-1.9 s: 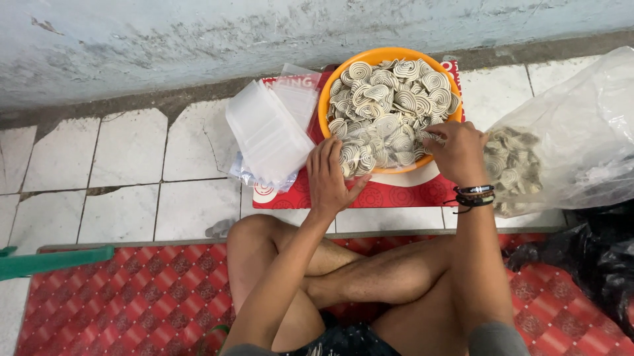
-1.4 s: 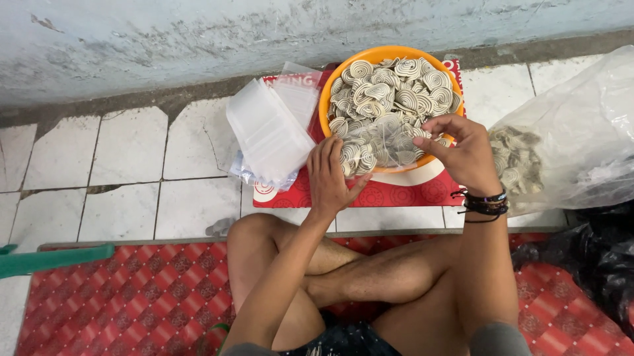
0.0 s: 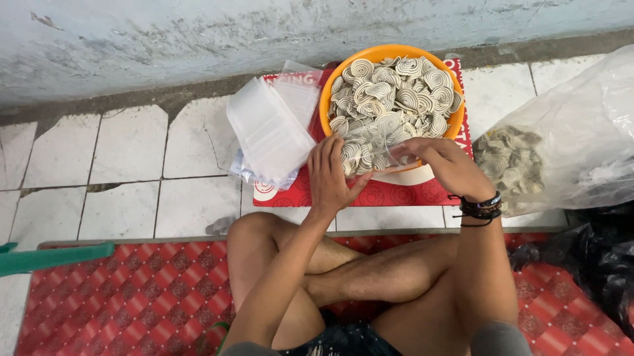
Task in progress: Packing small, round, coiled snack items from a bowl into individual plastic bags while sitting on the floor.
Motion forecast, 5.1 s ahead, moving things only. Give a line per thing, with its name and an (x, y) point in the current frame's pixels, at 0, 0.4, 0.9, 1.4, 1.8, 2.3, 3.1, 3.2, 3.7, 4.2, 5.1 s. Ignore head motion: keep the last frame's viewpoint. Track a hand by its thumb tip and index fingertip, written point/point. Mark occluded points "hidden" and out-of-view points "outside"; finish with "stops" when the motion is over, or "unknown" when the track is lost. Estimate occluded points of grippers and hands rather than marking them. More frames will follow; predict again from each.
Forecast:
right hand: (413, 145)/(394, 154) (406, 148)/(384, 157) (414, 141)/(392, 145) (421, 129)/(422, 125) (415, 130)/(422, 122) (424, 128)/(425, 120) (443, 122)/(450, 114) (444, 124)/(451, 115) (442, 133)/(445, 122) (427, 142)/(430, 133) (426, 143)/(431, 132)

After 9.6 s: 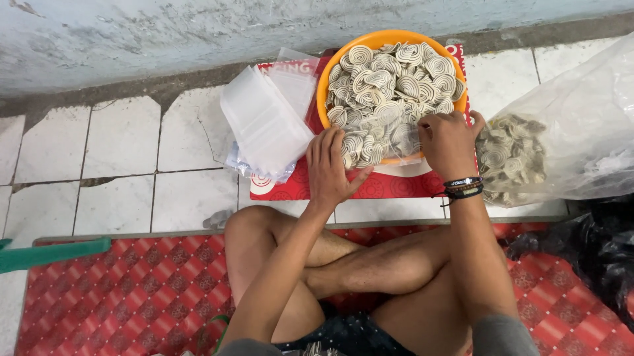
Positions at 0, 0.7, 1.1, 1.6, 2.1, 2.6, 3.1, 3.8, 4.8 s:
clear plastic bag partly filled with coiled snacks: (379, 137) (380, 138) (379, 139) (379, 139) (381, 152) stops
right hand: (422, 129)/(423, 125) (434, 108)/(434, 108) (425, 119)/(424, 118) (414, 121)/(413, 121) (399, 113)/(402, 105) (368, 110)/(365, 103) (366, 119)/(360, 108) (367, 131)/(367, 116) (378, 120)/(381, 115)

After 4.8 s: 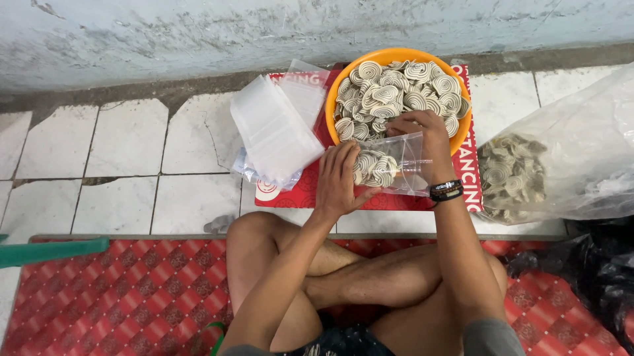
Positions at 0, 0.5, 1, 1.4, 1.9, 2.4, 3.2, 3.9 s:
clear plastic bag partly filled with coiled snacks: (388, 164) (388, 163) (386, 155) (384, 154) (385, 154) (384, 153) stops
left hand: (383, 189)/(359, 145) (382, 187)/(359, 144) (380, 181)/(354, 141) (380, 180)/(353, 141) stops
right hand: (386, 133)/(389, 128) (395, 128)/(397, 123) (422, 120)/(423, 115) (439, 139)/(439, 132) (422, 155)/(419, 143) (425, 144)/(421, 132) (412, 148)/(386, 157) (465, 119)/(423, 126)

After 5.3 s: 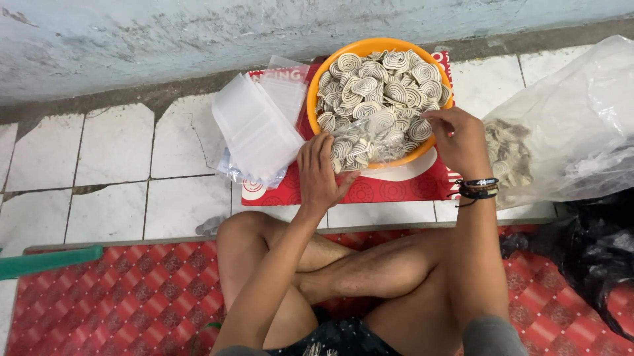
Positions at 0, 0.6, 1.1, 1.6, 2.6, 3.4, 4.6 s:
round coiled snack: (419, 130) (413, 133) (410, 131) (369, 140) (346, 155) hidden hidden
right hand: (435, 122)/(424, 116) (423, 134)/(417, 126) (432, 127)/(426, 117) (393, 139)/(389, 132) (391, 146)/(363, 138) (380, 131)/(384, 163) (435, 105)/(416, 116)

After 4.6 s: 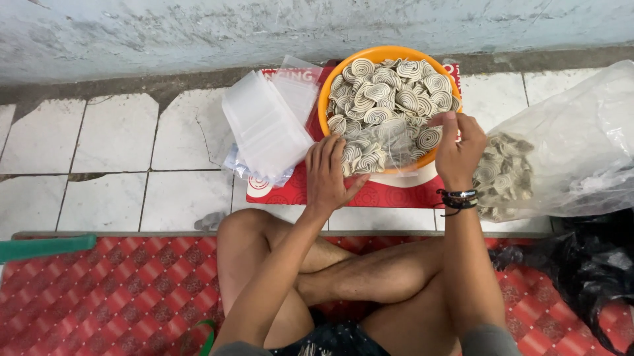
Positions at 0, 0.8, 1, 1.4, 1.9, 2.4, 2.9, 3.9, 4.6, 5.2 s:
right hand: (451, 113)/(430, 123) (413, 135)/(418, 125) (411, 131)/(417, 124) (419, 129)/(424, 123) (434, 127)/(435, 120) (430, 131)/(432, 130) (425, 134)/(428, 131) (427, 146)/(431, 141) (426, 145)/(430, 142) (422, 135)/(429, 133)

